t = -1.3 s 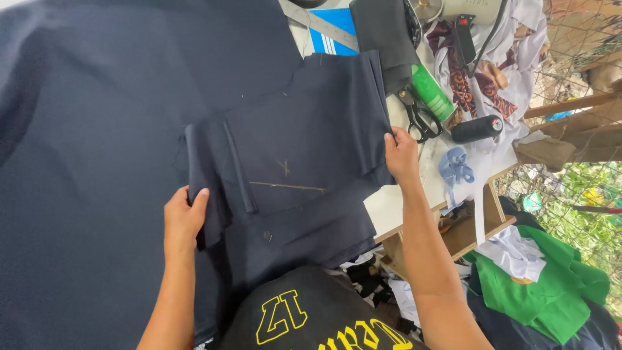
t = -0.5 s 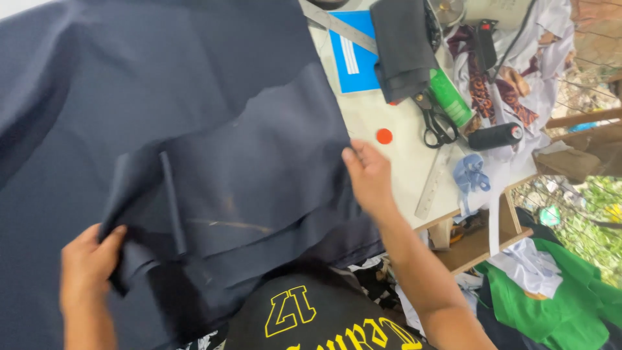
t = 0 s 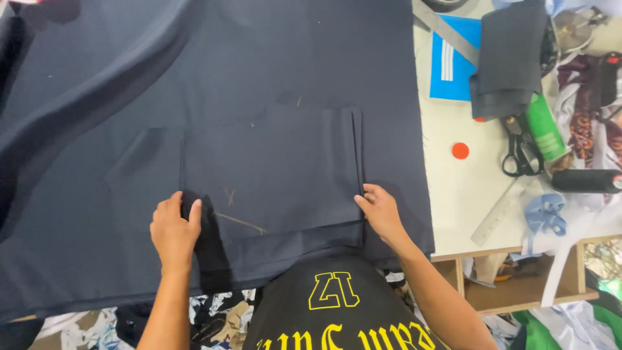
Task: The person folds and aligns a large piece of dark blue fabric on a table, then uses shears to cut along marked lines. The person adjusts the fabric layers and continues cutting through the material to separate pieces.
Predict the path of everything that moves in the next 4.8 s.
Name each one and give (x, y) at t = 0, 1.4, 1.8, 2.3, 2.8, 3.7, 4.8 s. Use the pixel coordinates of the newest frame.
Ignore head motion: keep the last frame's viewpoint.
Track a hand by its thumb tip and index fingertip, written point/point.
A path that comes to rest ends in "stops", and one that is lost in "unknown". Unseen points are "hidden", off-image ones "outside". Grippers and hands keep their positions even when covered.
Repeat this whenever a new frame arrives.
dark blue cut fabric panel with chalk X: (272, 177) (327, 176) (331, 173) (324, 176) (271, 168) (309, 122) (467, 86)
dark blue cut fabric panel with long chalk lines: (287, 241) (294, 238) (294, 238) (294, 238) (294, 238) (294, 238) (294, 188)
left hand: (197, 204)/(180, 195) (230, 195)/(222, 183) (185, 194)/(176, 187) (269, 201)/(266, 177) (196, 178)/(189, 194) (215, 185)/(202, 169) (255, 199)/(234, 184)
right hand: (357, 197)/(362, 187) (474, 183)/(475, 176) (491, 183)/(489, 177) (451, 176)/(445, 184) (395, 182)/(390, 175) (406, 69)/(402, 60) (354, 185)/(364, 165)

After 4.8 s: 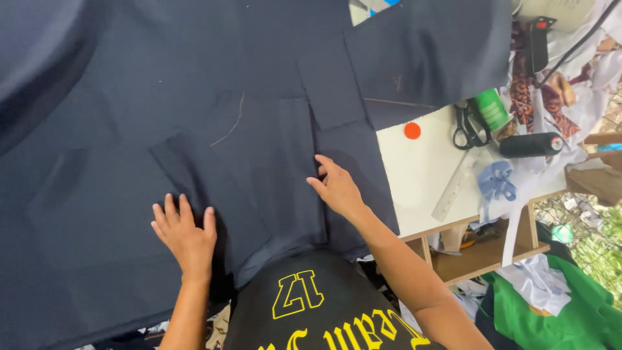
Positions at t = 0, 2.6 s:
dark blue cut fabric panel with long chalk lines: (253, 190) (217, 199)
right hand: (310, 179)/(318, 157) (375, 207)/(384, 184)

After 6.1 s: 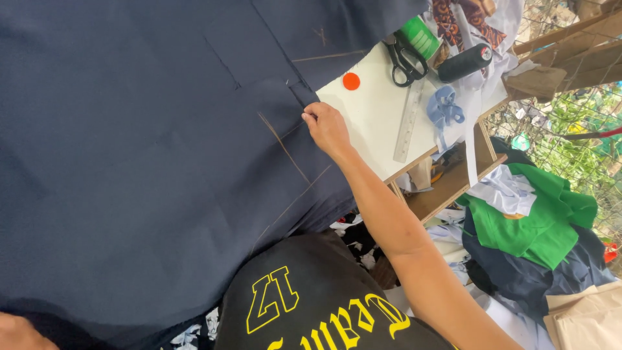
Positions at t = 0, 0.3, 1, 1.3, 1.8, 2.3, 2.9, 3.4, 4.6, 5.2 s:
dark blue cut fabric panel with long chalk lines: (175, 209) (180, 209) (207, 203) (208, 200) (205, 204) (208, 197) (206, 194) (206, 200) (209, 203) (190, 210)
right hand: (304, 114)/(305, 112) (296, 126)/(295, 125) (296, 128)/(295, 130) (297, 124)/(301, 112) (295, 170)/(301, 148) (291, 178)/(288, 159) (289, 177)/(285, 158) (317, 158)/(320, 137) (318, 153)/(310, 144) (241, 263)/(221, 232)

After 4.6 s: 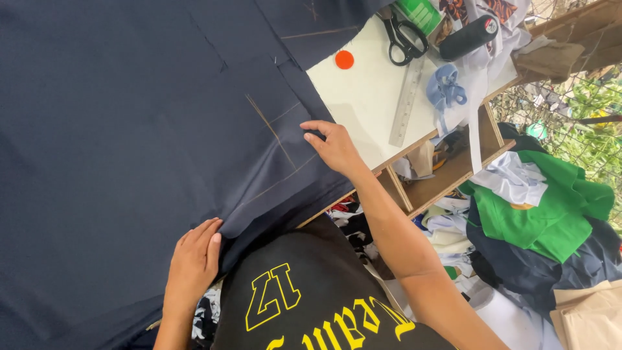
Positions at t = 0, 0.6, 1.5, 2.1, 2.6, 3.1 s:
dark blue cut fabric panel with long chalk lines: (194, 185) (171, 191) (157, 193) (156, 200) (155, 207) (153, 200)
dark blue cut fabric panel with chalk cross: (284, 131) (284, 131) (263, 151) (238, 169) (281, 146) (281, 146)
left hand: (216, 237)/(222, 222) (223, 235)/(225, 220) (95, 240)/(103, 245) unknown
right hand: (307, 134)/(300, 126) (221, 245)/(203, 213) (308, 135)/(309, 132) (313, 124)/(316, 106) (272, 60)/(266, 45) (264, 80)/(259, 52)

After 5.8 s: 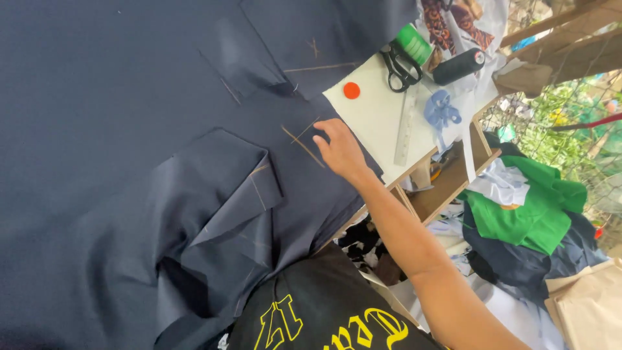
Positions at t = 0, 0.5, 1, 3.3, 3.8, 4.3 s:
dark blue cut fabric panel with long chalk lines: (199, 224) (201, 213) (82, 258) (176, 223) (182, 231) (170, 224)
right hand: (316, 138)/(318, 127) (316, 134)/(322, 116) (304, 115)/(306, 104) (311, 178)/(334, 145) (339, 166)/(346, 141) (318, 182)/(321, 153)

